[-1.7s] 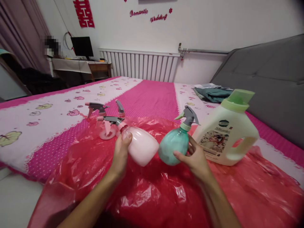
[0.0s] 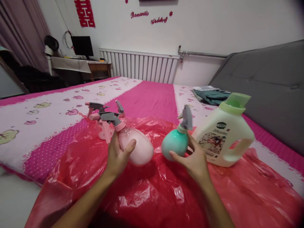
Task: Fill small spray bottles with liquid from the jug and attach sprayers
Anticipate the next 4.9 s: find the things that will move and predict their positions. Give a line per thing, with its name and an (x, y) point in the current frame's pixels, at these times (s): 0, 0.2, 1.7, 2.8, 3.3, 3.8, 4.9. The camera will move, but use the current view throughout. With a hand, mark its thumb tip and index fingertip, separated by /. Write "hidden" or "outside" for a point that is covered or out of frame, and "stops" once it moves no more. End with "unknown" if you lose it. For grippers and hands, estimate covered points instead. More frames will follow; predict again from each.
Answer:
pink spray bottle: (133, 143) (134, 144) (136, 143) (135, 144) (136, 144) (137, 160) (132, 162)
left hand: (135, 136)/(127, 129) (136, 138)/(127, 129) (138, 139)/(127, 127) (138, 140)/(128, 127) (140, 140)/(130, 127) (134, 143)/(140, 142) (128, 133)/(132, 137)
right hand: (170, 150)/(180, 134) (171, 149)/(180, 134) (172, 149)/(176, 136) (170, 151)/(176, 136) (170, 149)/(182, 134) (177, 147)/(181, 134) (175, 151)/(175, 137)

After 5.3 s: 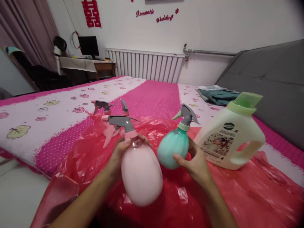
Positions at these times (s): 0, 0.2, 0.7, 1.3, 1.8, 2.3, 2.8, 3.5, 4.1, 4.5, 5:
pink spray bottle: (140, 167) (136, 153) (140, 152) (139, 148) (140, 148) (141, 148) (140, 145) (142, 148) stops
teal spray bottle: (174, 146) (178, 144) (178, 147) (177, 146) (178, 148) (184, 141) (179, 145) (181, 144) (183, 145) (182, 146) (181, 148)
left hand: (133, 138)/(141, 139) (132, 133)/(136, 133) (143, 138)/(140, 143) (137, 130)/(136, 130) (143, 136)/(140, 136) (144, 138)/(141, 139) (144, 136)/(142, 138) (147, 140)/(143, 142) (146, 137)/(143, 136) (145, 137)/(143, 136) (147, 139)/(144, 140)
right hand: (171, 154)/(175, 136) (173, 151)/(180, 136) (176, 151)/(182, 136) (175, 151)/(182, 136) (175, 152)/(182, 135) (177, 150)/(186, 132) (175, 152)/(183, 135) (176, 153)/(185, 134) (178, 152)/(181, 137) (180, 153)/(182, 139) (176, 153)/(181, 137)

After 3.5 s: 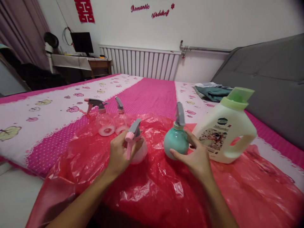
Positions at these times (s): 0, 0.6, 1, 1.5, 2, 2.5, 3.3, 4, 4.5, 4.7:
teal spray bottle: (177, 141) (179, 142) (177, 143) (177, 145) (175, 141) (172, 143) (176, 147) (173, 145) (173, 141) (175, 141)
left hand: (143, 138)/(138, 140) (141, 135)/(139, 134) (140, 135)/(138, 134) (142, 137)/(140, 138) (144, 138)/(140, 138) (144, 138)/(141, 137) (144, 139)/(140, 140) (145, 138)/(142, 136) (143, 138)/(141, 135) (143, 136)/(141, 134)
right hand: (172, 150)/(181, 131) (173, 149)/(177, 134) (175, 150)/(178, 136) (172, 150)/(177, 134) (173, 151)/(176, 135) (169, 151)/(176, 134) (171, 152)/(175, 135) (169, 155)/(172, 136) (170, 150)/(175, 135) (173, 150)/(177, 136)

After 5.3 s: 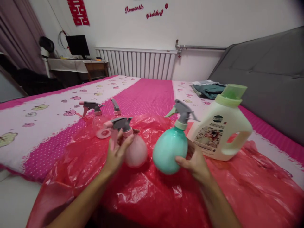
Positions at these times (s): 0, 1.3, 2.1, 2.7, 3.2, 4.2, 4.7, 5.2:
pink spray bottle: (134, 148) (132, 147) (135, 145) (134, 147) (134, 146) (131, 144) (131, 147) (126, 149)
teal spray bottle: (171, 148) (168, 151) (164, 145) (170, 147) (175, 143) (174, 139) (175, 143) (172, 153)
left hand: (133, 133)/(135, 130) (134, 131)/(135, 130) (137, 132)/(137, 130) (137, 132)/(136, 130) (136, 132)/(135, 129) (133, 132)/(133, 131) (133, 133)/(133, 131) (127, 132)/(128, 130)
right hand: (167, 153)/(171, 136) (165, 159)/(168, 137) (162, 157)/(167, 135) (167, 155)/(172, 134) (167, 149)/(175, 133) (169, 149)/(180, 132) (169, 152)/(178, 135) (167, 158)/(172, 138)

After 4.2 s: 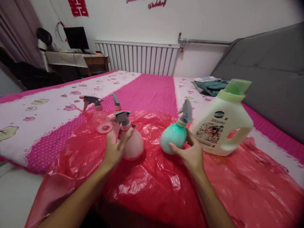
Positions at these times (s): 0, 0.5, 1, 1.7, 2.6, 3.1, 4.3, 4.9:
pink spray bottle: (132, 141) (131, 143) (127, 146) (128, 143) (130, 143) (130, 146) (130, 144) (129, 142)
teal spray bottle: (174, 136) (175, 140) (172, 149) (172, 143) (168, 146) (173, 149) (174, 146) (171, 144)
right hand: (170, 145)/(181, 130) (169, 148)/(178, 132) (167, 154)/(172, 135) (169, 154)/(173, 135) (167, 157)/(172, 137) (167, 153)/(174, 136) (171, 154)/(176, 139) (168, 153)/(177, 137)

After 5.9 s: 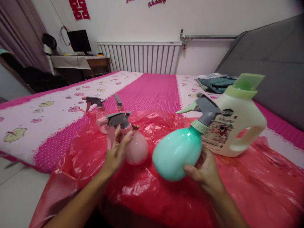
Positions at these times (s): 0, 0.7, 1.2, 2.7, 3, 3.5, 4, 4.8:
pink spray bottle: (134, 144) (137, 142) (137, 142) (131, 145) (132, 145) (133, 146) (129, 147) (126, 144)
teal spray bottle: (181, 150) (177, 142) (174, 141) (180, 146) (188, 152) (186, 147) (180, 138) (176, 143)
left hand: (132, 129)/(134, 128) (134, 128)/(136, 127) (137, 129)/(138, 127) (129, 129)/(132, 128) (131, 129)/(133, 128) (132, 129)/(134, 128) (127, 129)/(130, 127) (124, 128)/(127, 125)
right hand: (173, 159)/(177, 137) (172, 155)/(177, 135) (172, 157)/(176, 138) (176, 154)/(182, 136) (180, 160)/(183, 138) (181, 153)/(185, 135) (176, 147)/(183, 132) (172, 151)/(176, 142)

